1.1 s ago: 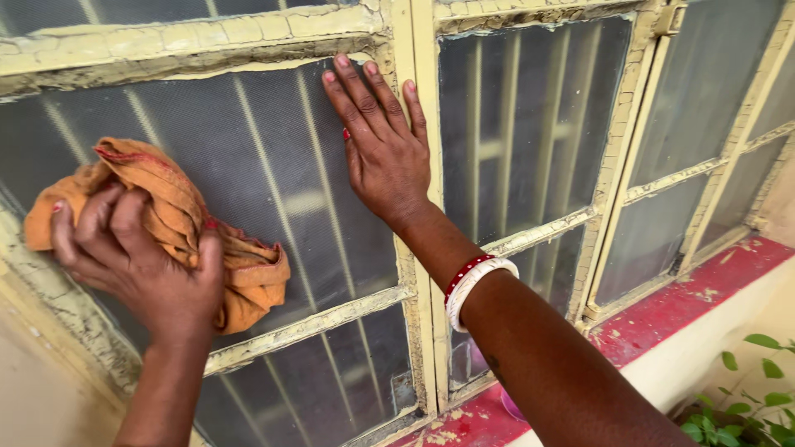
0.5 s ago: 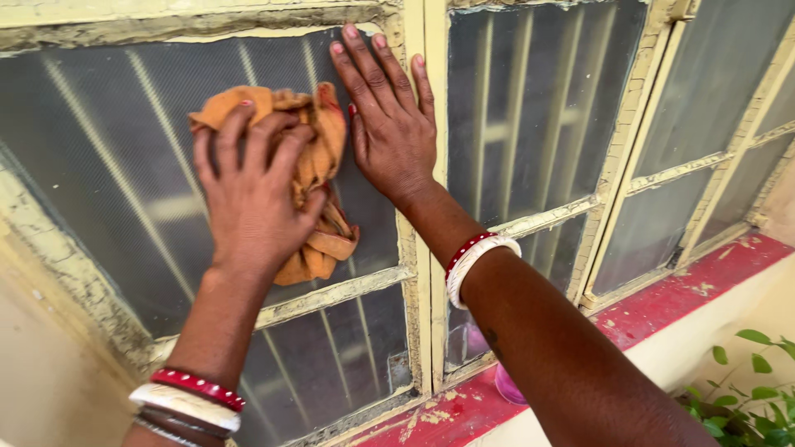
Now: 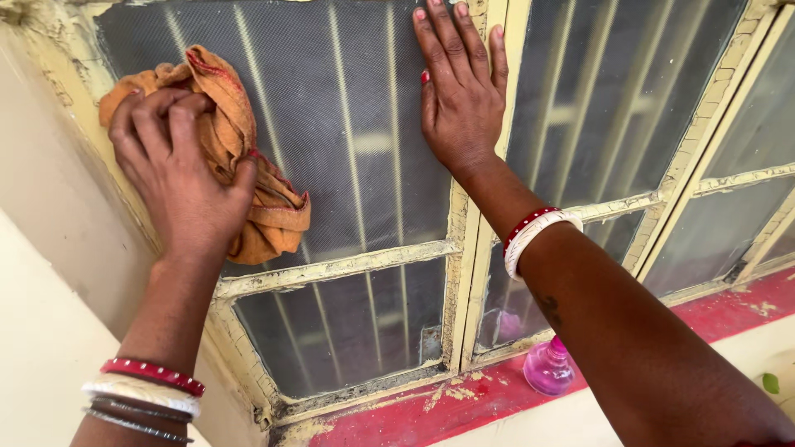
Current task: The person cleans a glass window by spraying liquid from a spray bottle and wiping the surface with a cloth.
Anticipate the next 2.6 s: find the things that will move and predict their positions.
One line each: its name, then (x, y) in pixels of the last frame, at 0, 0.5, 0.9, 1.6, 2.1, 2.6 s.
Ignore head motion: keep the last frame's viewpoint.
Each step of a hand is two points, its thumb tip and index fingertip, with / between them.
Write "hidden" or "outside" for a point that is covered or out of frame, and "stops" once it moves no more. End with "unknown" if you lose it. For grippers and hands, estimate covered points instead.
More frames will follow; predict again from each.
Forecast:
orange cloth: (214, 155) (363, 151) (313, 150) (246, 88) (331, 122) (251, 136)
left hand: (244, 164)/(197, 114) (398, 158)/(398, 103) (346, 159)/(336, 105) (270, 95)/(229, 55) (366, 130)/(345, 78) (261, 148)/(226, 114)

